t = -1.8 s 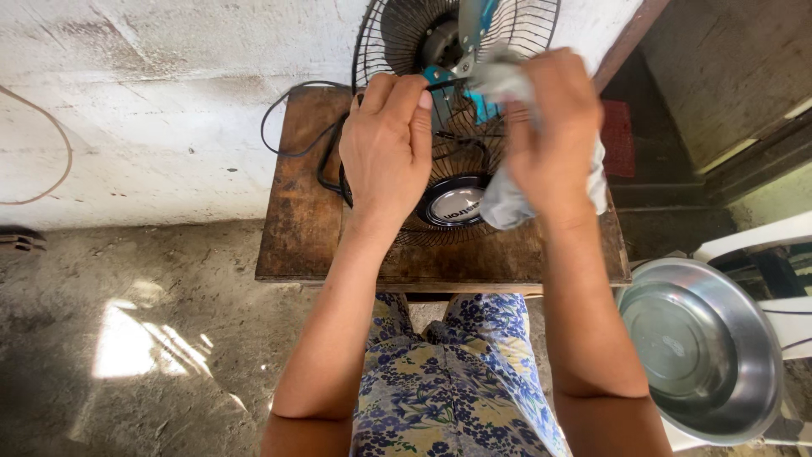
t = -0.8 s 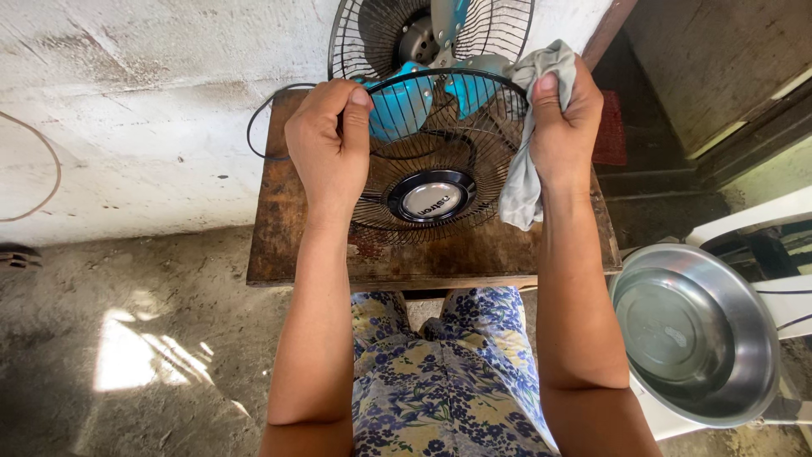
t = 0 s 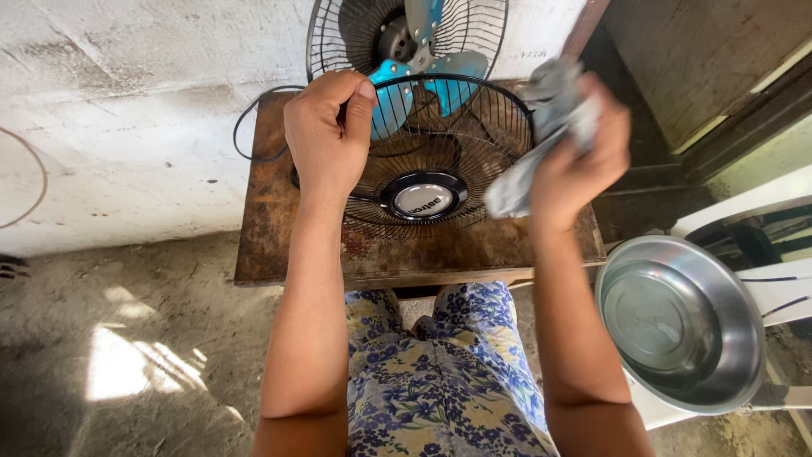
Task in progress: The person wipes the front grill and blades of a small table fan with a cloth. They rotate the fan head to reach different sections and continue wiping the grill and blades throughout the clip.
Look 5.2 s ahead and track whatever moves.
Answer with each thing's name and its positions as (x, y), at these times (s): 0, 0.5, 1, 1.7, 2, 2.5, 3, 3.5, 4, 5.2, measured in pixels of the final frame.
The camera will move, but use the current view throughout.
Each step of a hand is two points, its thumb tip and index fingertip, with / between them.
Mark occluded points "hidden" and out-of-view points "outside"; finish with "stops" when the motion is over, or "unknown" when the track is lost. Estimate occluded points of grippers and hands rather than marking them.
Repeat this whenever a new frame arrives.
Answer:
black wire front fan grill: (429, 156) (429, 145) (428, 131) (428, 128) (442, 152) (490, 190) (492, 197) (479, 175) (459, 177) (448, 165)
light grey cloth: (543, 137) (485, 165) (478, 160) (471, 160) (549, 139) (611, 233) (581, 256) (541, 115) (470, 100) (436, 129)
left hand: (366, 78)/(369, 93) (350, 81)/(360, 89) (335, 76)/(344, 88) (329, 85)/(338, 99) (342, 102)/(354, 116) (363, 100)/(385, 107) (402, 110)/(422, 110) (401, 138)/(400, 99) (392, 151)/(392, 112) (373, 144)/(368, 107)
right hand: (585, 119)/(588, 74) (434, 174)/(409, 164) (430, 164)/(407, 162) (428, 164)/(412, 150) (568, 128)/(563, 99) (620, 216)/(616, 195) (518, 259)/(488, 237) (565, 86)/(582, 64) (485, 110)/(470, 60) (470, 146)/(440, 122)

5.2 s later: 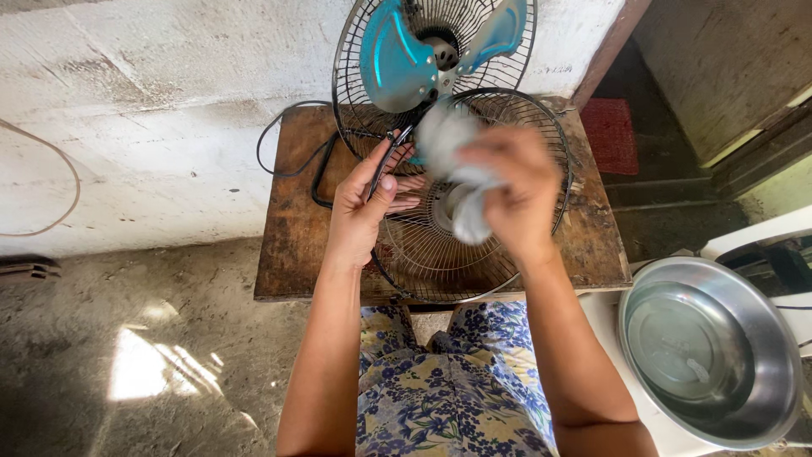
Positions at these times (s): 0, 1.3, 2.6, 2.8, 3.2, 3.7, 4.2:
light grey cloth: (459, 165) (511, 155) (497, 154) (488, 165) (481, 171) (503, 152) (495, 161)
left hand: (395, 177)/(391, 140) (411, 182)/(404, 141) (422, 184)/(416, 148) (415, 177)/(411, 141) (411, 174)/(406, 141) (406, 178)/(399, 144) (407, 181)/(399, 148)
right hand: (493, 181)/(463, 159) (533, 142)/(535, 117) (492, 164)/(469, 137) (494, 184)/(467, 169) (477, 185)/(456, 170) (501, 164)/(479, 142) (500, 174)/(478, 146)

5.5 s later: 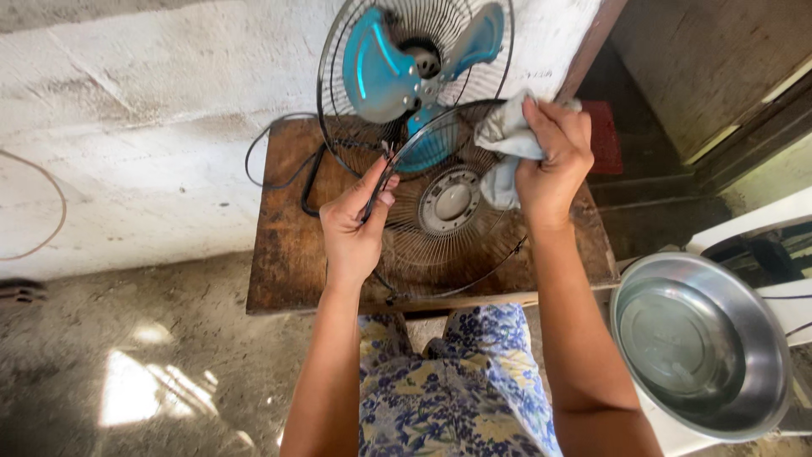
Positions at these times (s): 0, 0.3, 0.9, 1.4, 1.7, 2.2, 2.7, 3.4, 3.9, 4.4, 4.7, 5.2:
light grey cloth: (510, 140) (465, 160) (497, 137) (461, 151) (476, 142) (482, 156) (448, 151) (448, 184) (464, 197) (469, 181) (466, 195) (460, 192)
left hand: (390, 189)/(384, 157) (400, 188)/(394, 157) (384, 202)/(348, 149) (386, 164)/(394, 130) (388, 165)/(394, 136) (379, 168)/(387, 143) (385, 173)/(397, 139) (380, 160)/(383, 133) (378, 170)/(388, 138) (385, 170)/(391, 139) (394, 166)/(394, 142) (380, 163)/(378, 140)
right hand: (534, 138)/(523, 98) (448, 150)/(434, 120) (520, 144)/(504, 95) (455, 139)/(453, 121) (494, 138)/(493, 111) (495, 131)/(476, 101) (439, 157)/(429, 133) (448, 199)/(425, 182) (456, 202)/(429, 191) (475, 179)/(459, 159) (414, 199)/(395, 191) (439, 218)/(420, 214)

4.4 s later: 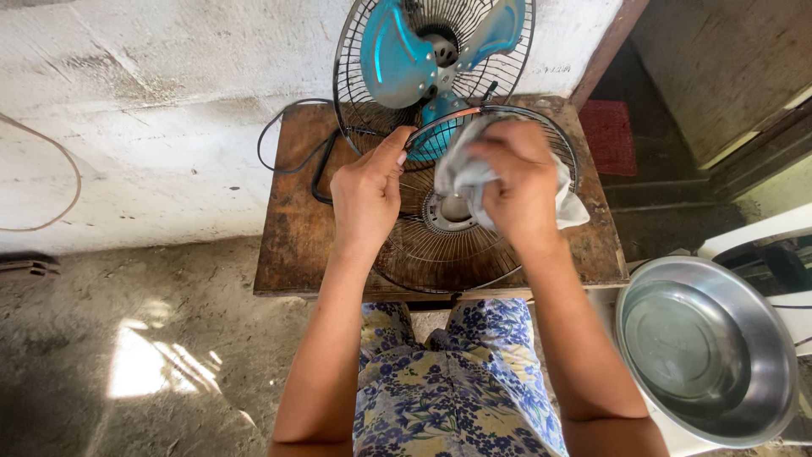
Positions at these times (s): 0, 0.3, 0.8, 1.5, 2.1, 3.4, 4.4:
light grey cloth: (485, 174) (481, 188) (474, 185) (468, 160) (472, 170) (458, 177) (462, 179)
left hand: (399, 158)/(408, 127) (409, 155)/(410, 130) (394, 151)/(394, 127) (389, 157)/(392, 133) (373, 162)/(370, 139) (377, 168)/(372, 147) (381, 175)/(377, 153)
right hand: (491, 172)/(475, 150) (426, 190)/(408, 180) (451, 211)/(433, 205) (480, 158)/(468, 144) (470, 180)/(451, 161) (412, 192)/(396, 184) (441, 179)/(418, 157)

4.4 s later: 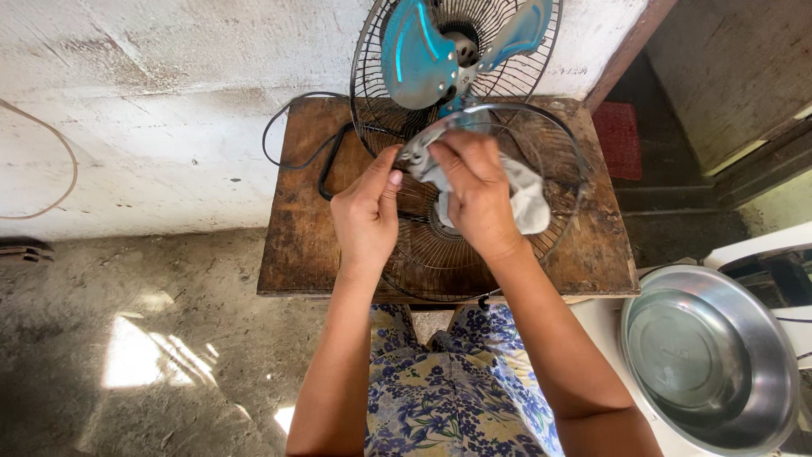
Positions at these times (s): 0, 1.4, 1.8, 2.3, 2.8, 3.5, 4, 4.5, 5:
light grey cloth: (480, 182) (489, 133) (493, 132) (500, 131) (530, 143) (477, 155) (471, 186) (500, 174) (489, 203)
left hand: (396, 173)/(393, 150) (399, 174)/(405, 146) (399, 176)/(401, 153) (393, 178)/(394, 151) (382, 176)/(378, 156) (399, 159)/(394, 143) stops
right hand: (458, 181)/(435, 157) (530, 131)/(518, 108) (508, 130)/(498, 91) (523, 144)/(514, 98) (559, 149)/(552, 103) (481, 165)/(482, 144) (465, 207)/(452, 187) (517, 193)/(504, 168) (500, 214)/(485, 187)

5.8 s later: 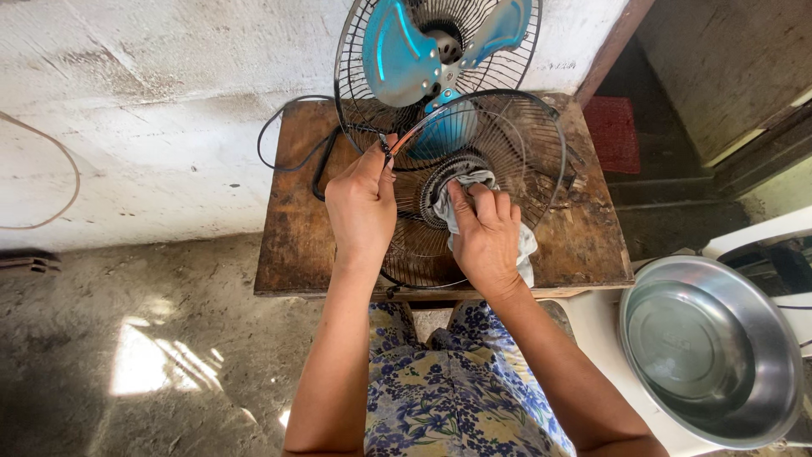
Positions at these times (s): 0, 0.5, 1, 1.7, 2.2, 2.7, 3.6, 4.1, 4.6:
light grey cloth: (480, 212) (450, 260) (473, 196) (467, 237) (460, 216) (493, 223) (488, 224) (474, 243) (478, 219)
left hand: (386, 163)/(388, 138) (381, 162)/(381, 137) (376, 164)/(379, 139) (392, 163)/(393, 138) (382, 180)/(382, 147) (369, 177)/(373, 141) stops
right hand: (467, 221)/(453, 184) (463, 223)/(456, 200) (495, 208)/(471, 172) (471, 251)/(446, 222) (454, 218)/(446, 185) (497, 214)/(486, 184) (491, 240)/(482, 195) (486, 232)/(470, 209) (487, 219)/(468, 188)

